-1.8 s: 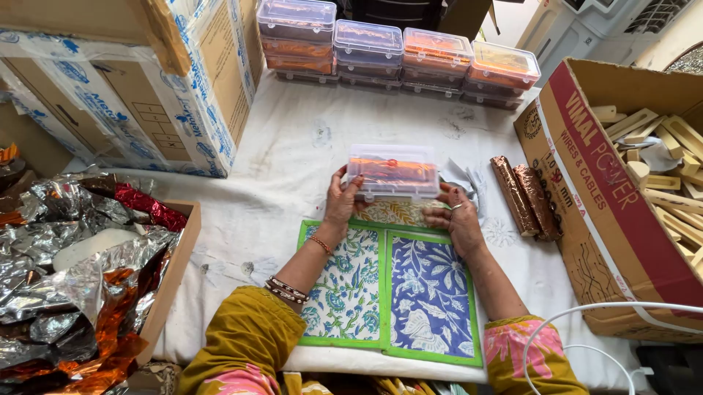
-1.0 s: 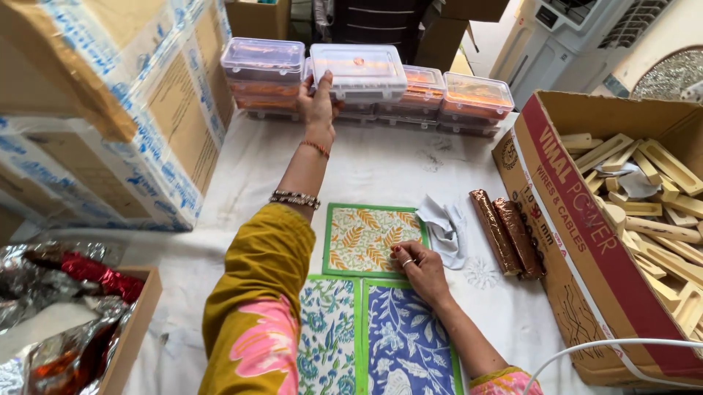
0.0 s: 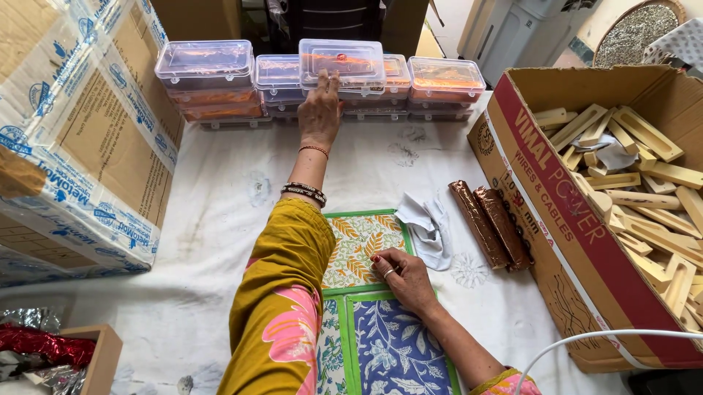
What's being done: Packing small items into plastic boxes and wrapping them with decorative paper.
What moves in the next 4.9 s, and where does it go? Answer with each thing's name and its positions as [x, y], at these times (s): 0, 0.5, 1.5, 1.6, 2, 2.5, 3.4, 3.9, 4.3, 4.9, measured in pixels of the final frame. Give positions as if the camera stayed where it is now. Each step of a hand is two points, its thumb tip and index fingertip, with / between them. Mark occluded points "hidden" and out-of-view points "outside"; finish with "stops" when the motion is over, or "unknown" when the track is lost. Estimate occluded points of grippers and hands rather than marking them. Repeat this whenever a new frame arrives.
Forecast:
clear plastic box filled with foil-wrapped items: [342, 66] [342, 58] [346, 63] [360, 77] [372, 221] [364, 242] [361, 237] stops
left hand: [341, 102]/[334, 70] [319, 81]/[328, 52] [330, 88]/[329, 61] [345, 107]/[335, 80] [342, 244]/[344, 219] [342, 270]/[348, 249] [329, 246]/[313, 215] [336, 256]/[311, 213] [345, 275]/[311, 210] [351, 279]/[311, 211]
right hand: [377, 261]/[373, 260] [376, 259]/[374, 259] [378, 261]/[374, 260] [383, 259]/[377, 256] [435, 243]/[393, 241] [411, 259]/[394, 238] [410, 254]/[401, 228] [382, 269]/[406, 220] [379, 277]/[412, 216] [384, 272]/[412, 216]

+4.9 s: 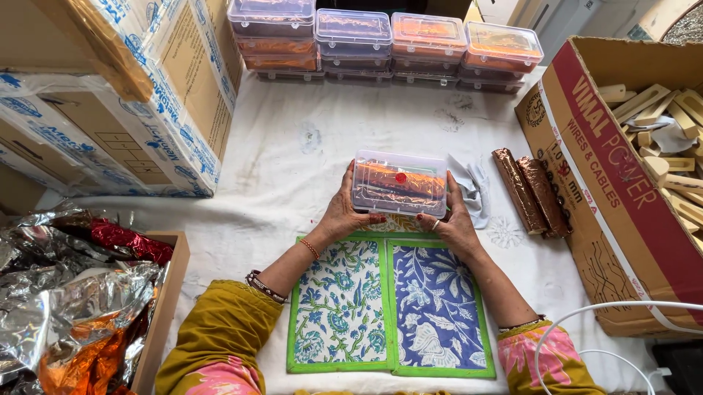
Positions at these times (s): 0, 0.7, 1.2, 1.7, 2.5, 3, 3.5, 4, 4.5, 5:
clear plastic box filled with foil-wrapped items: [400, 184] [402, 186] [400, 183] [400, 182] [397, 179] [395, 174] [384, 113] [352, 24] stops
left hand: [386, 223]/[352, 160] [389, 222]/[375, 171] [389, 220]/[373, 169] [390, 220]/[374, 169] [384, 212]/[363, 159] [362, 184]/[353, 165] [352, 129]/[342, 116] [332, 20]/[320, 25] [344, 55]/[339, 35] [397, 167]/[394, 145]
right hand: [418, 217]/[449, 171] [419, 219]/[453, 170] [416, 215]/[435, 178] [416, 213]/[434, 178] [440, 199]/[446, 174] [435, 201]/[443, 175] [425, 201]/[418, 192] [421, 206]/[415, 199] stops

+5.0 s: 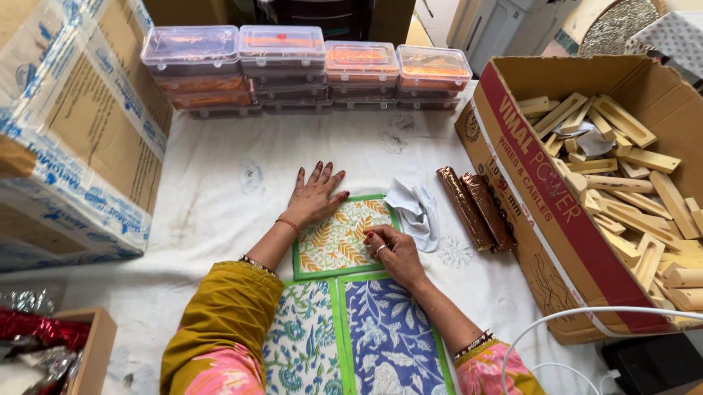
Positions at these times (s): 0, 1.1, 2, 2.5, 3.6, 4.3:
left hand: [347, 194]/[342, 171] [353, 265]/[345, 235] [356, 269]/[349, 239] stops
right hand: [371, 237]/[365, 232] [377, 235]/[369, 232] [378, 239]/[371, 235] [442, 216]/[440, 212] [542, 235]/[540, 233] outside

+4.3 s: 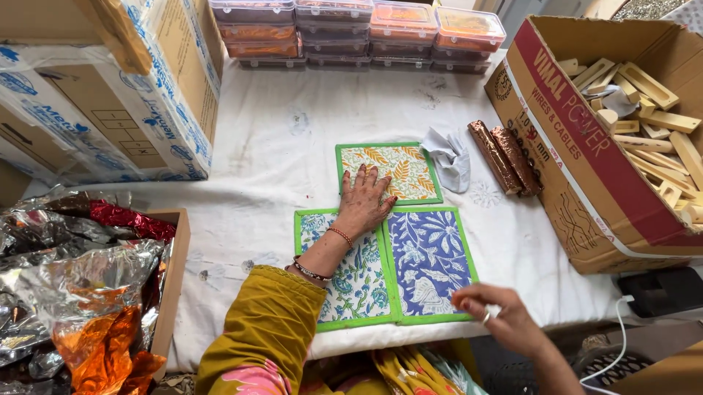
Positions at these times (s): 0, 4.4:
right hand: [466, 306]/[455, 300] [674, 311]/outside

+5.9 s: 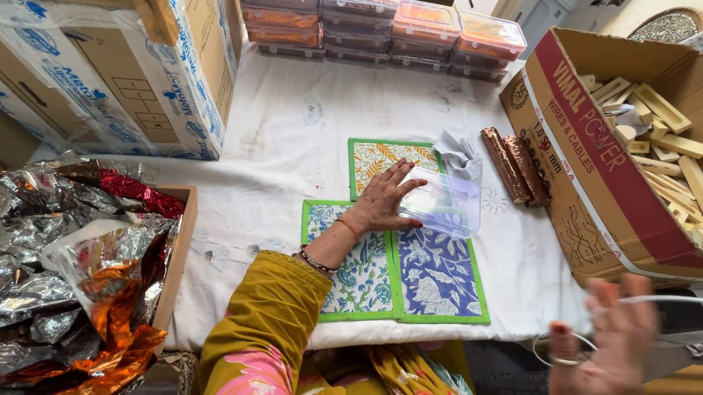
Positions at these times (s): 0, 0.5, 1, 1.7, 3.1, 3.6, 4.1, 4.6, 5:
empty clear plastic hinged box: [439, 203] [439, 200] [438, 199] [432, 193] [399, 160] [412, 146] [392, 156] [405, 176] [416, 148]
left hand: [423, 228]/[425, 182] [423, 226]/[424, 180] [422, 225]/[423, 179] [420, 220]/[418, 175] [370, 153]/[353, 128] [367, 147]/[351, 127] [381, 164]/[351, 132] [387, 168]/[385, 140] [389, 158]/[367, 133]

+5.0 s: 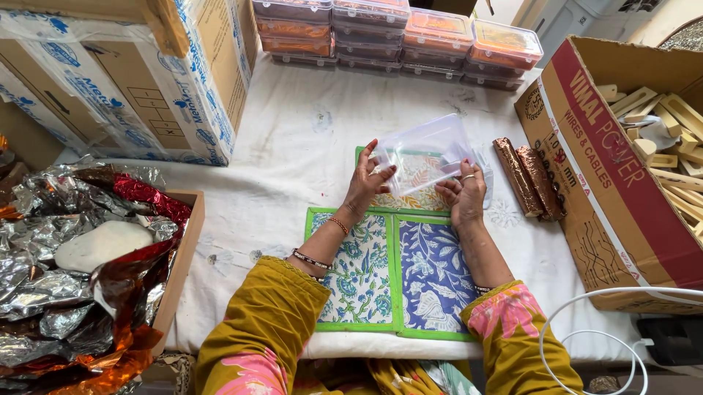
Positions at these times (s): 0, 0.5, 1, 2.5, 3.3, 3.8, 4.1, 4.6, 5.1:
empty clear plastic hinged box: [423, 155] [415, 152] [415, 151] [416, 171] [412, 177] [410, 189] [412, 194] stops
left hand: [395, 166]/[374, 139] [399, 172]/[380, 148] [391, 165]/[377, 149] [400, 176]/[379, 143] [367, 150]/[376, 154] [376, 156]/[364, 154] [380, 159]/[370, 165] [374, 168]/[367, 153] [371, 158]/[383, 166]
right hand: [465, 161]/[460, 161] [451, 163]/[438, 174] [454, 161]/[443, 177] [416, 183]/[419, 189] [504, 168]/[515, 158] [514, 194]/[524, 177] [520, 193]/[527, 179] [520, 184]/[524, 178] [505, 190]/[525, 178]

